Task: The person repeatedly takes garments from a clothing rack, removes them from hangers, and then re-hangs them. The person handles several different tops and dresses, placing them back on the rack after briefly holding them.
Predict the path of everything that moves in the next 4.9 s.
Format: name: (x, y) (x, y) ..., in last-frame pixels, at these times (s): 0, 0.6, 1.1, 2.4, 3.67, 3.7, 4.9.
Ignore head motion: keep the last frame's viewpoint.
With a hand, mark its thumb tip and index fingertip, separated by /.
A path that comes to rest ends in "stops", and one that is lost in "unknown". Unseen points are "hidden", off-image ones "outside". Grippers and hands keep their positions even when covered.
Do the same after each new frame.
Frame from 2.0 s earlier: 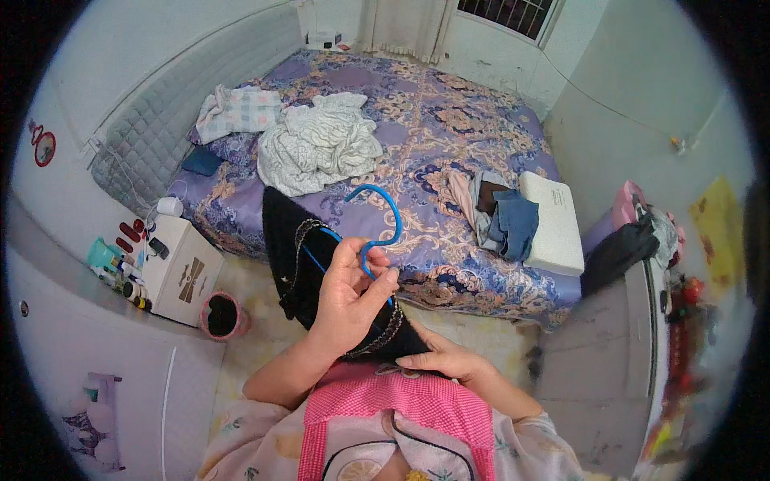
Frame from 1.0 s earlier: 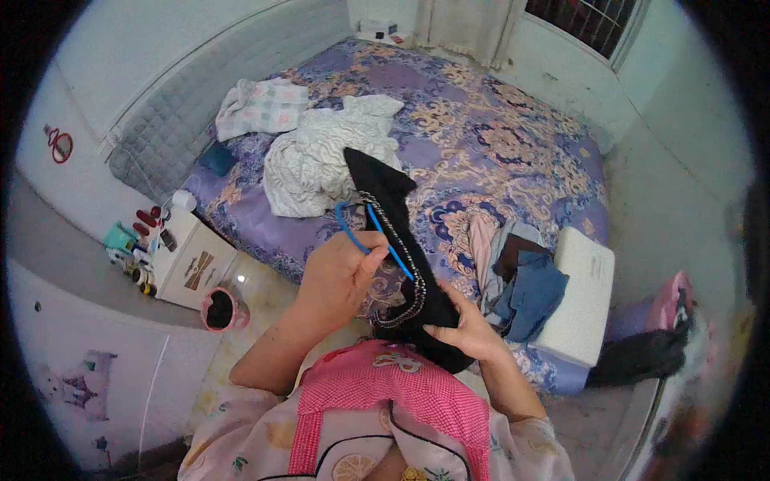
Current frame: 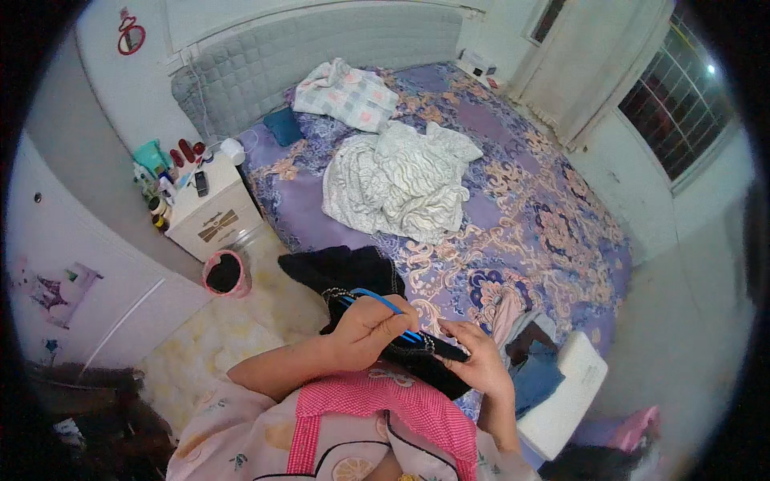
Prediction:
black chain-trimmed top on blue hanger: (367, 283) (336, 305) (329, 344) outside outside outside hidden
left hand: (403, 320)/(410, 329) (422, 341)/(421, 358) (353, 382)/(364, 394) unknown
right hand: (443, 360)/(442, 325) (452, 377)/(440, 339) (421, 402)/(388, 378) outside (110, 476)/(110, 471) (109, 476)/(110, 471) unknown

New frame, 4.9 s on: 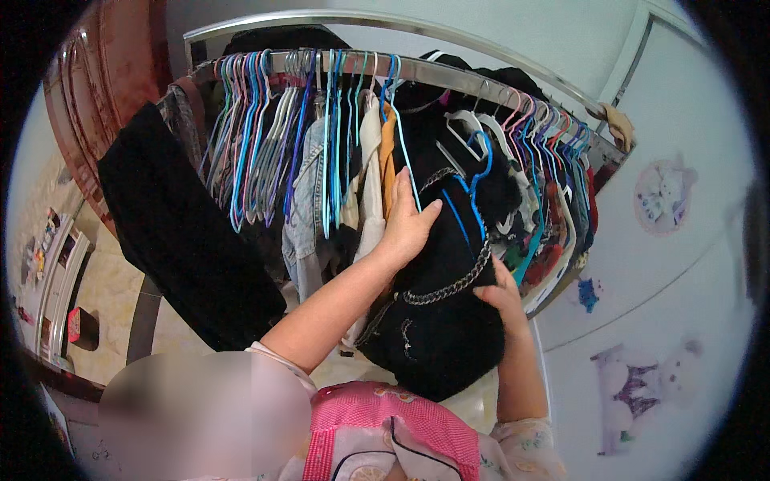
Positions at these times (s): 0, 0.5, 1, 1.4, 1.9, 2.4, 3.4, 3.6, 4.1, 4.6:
black chain-trimmed top on blue hanger: (448, 295) (441, 227) (440, 220) (437, 222) (444, 218) stops
black garment on light blue hanger: (411, 168) (381, 182) (382, 186) (389, 189) (404, 202) (414, 227) outside outside outside hidden
left hand: (433, 204)/(402, 169) (377, 187)/(379, 179) (379, 185)/(384, 183) (397, 187)/(401, 182) (399, 193)/(393, 182) (390, 195)/(381, 183) outside unknown
right hand: (478, 292)/(473, 248) (464, 176)/(448, 164) (464, 169)/(455, 176) (470, 177)/(475, 164) (418, 183)/(409, 168) (504, 283)/(501, 270) unknown

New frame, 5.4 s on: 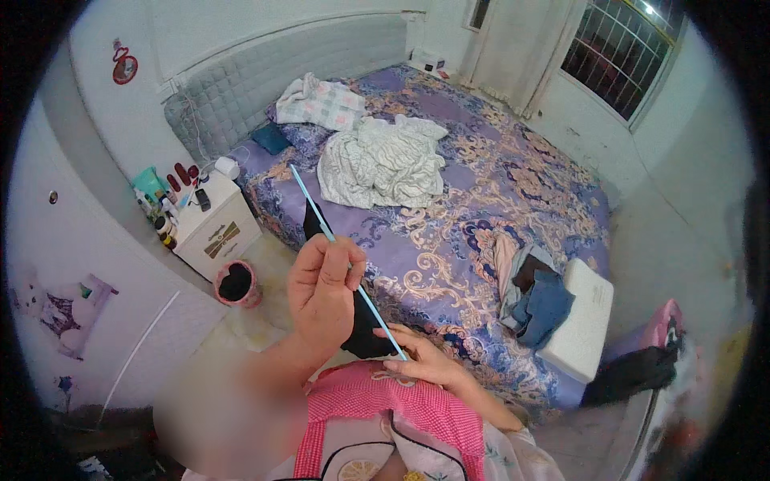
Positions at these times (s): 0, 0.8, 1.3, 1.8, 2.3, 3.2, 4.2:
black garment on light blue hanger: (360, 307) (374, 275) (394, 250) (357, 291) (296, 420) outside hidden
left hand: (334, 251)/(347, 266) (370, 190)/(381, 200) (360, 192)/(375, 210) (321, 259)/(332, 251) (235, 412)/(225, 398) unknown
right hand: (389, 368)/(377, 334) (424, 323)/(402, 294) (435, 313)/(414, 286) (422, 322)/(388, 310) (372, 391)/(332, 390) outside outside

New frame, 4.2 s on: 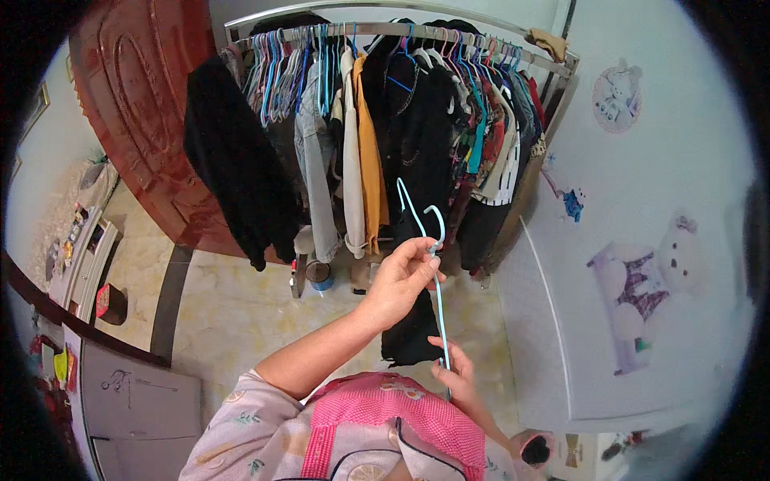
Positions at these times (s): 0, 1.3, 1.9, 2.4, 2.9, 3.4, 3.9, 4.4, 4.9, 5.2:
black garment on light blue hanger: (411, 325) (417, 184) (412, 145) (391, 126) (391, 126) (391, 126) (391, 126) (391, 126) (391, 126) hidden
mustard orange shirt on blue hanger: (369, 162) (369, 162) (369, 162) (369, 162) (373, 153) (410, 164) (411, 209) (443, 310) (458, 463) outside
left hand: (435, 261)/(438, 246) (385, 109)/(379, 94) (382, 110)/(379, 96) (373, 110)/(356, 91) (358, 116)/(336, 103) (350, 113)/(338, 97) (385, 138)/(396, 126) (404, 313)/(423, 325) outside outside
right hand: (432, 371)/(432, 341) (401, 131)/(399, 123) (402, 93)/(398, 95) (368, 92)/(370, 86) (356, 100)/(354, 93) (387, 110)/(384, 98) (382, 215)/(387, 196) (335, 409)/(358, 399) outside outside

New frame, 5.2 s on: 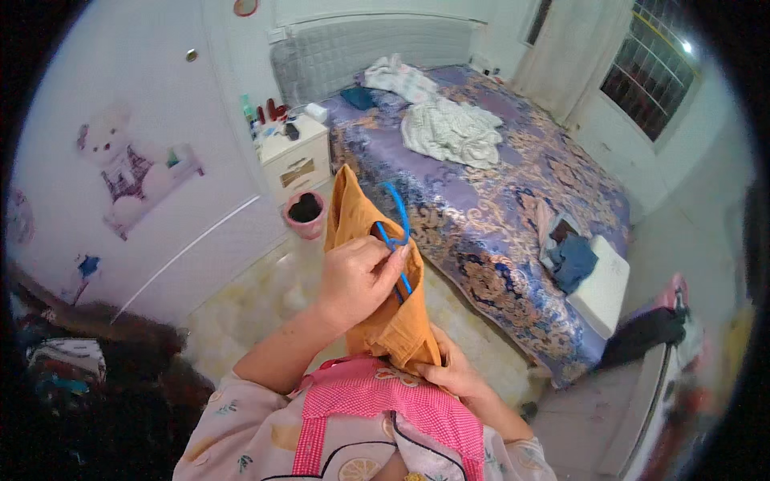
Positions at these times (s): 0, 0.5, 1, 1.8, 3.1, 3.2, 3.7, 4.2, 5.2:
mustard orange shirt on blue hanger: (385, 301) (445, 206) (476, 184) (549, 156) (524, 130) (525, 130) (533, 134) (531, 135) (482, 150)
left hand: (401, 251)/(387, 259) (436, 152)/(447, 160) (470, 125)/(474, 143) (549, 114)/(550, 127) (517, 94)/(524, 104) (518, 93)/(525, 103) (534, 104)/(536, 107) (529, 109)/(530, 105) (480, 122)/(471, 119)
right hand: (416, 369)/(411, 316) (458, 280)/(456, 244) (480, 248)/(480, 223) (551, 201)/(545, 187) (541, 164)/(533, 154) (541, 165)/(533, 155) (553, 172)/(540, 161) (554, 175)/(538, 163) (513, 183)/(484, 181)

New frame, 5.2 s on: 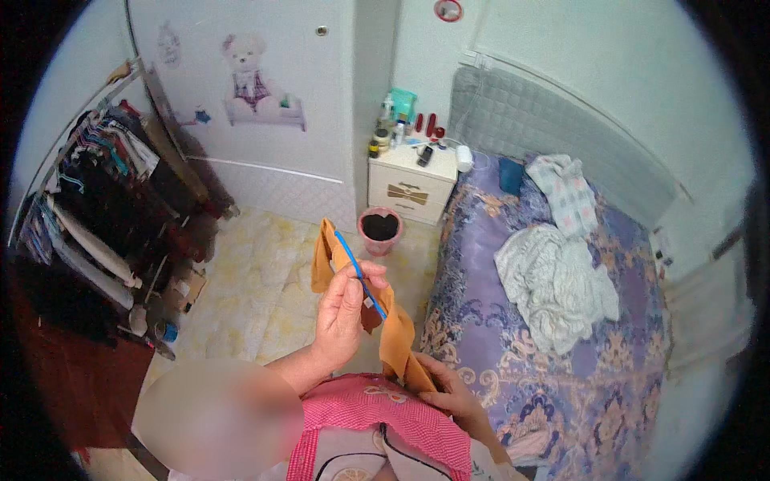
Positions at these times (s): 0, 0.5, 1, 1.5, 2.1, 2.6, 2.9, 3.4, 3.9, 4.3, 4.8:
mustard orange shirt on blue hanger: (387, 325) (217, 292) (160, 286) (119, 244) (114, 211) (84, 214) (84, 217) (75, 203) (69, 196) stops
left hand: (350, 283)/(375, 272) (172, 253)/(186, 231) (125, 260)/(124, 245) (115, 211)/(105, 203) (102, 201)/(89, 197) (74, 206)/(66, 203) (67, 216)/(62, 211) stops
right hand: (422, 397)/(411, 359) (284, 343)/(282, 312) (212, 302)/(207, 288) (167, 239)/(166, 240) (142, 215)/(138, 218) (98, 213)/(100, 215) (87, 208)/(90, 210) (76, 191)/(75, 194) (72, 183)/(70, 188) (80, 182)/(80, 187) (70, 190)/(66, 194)

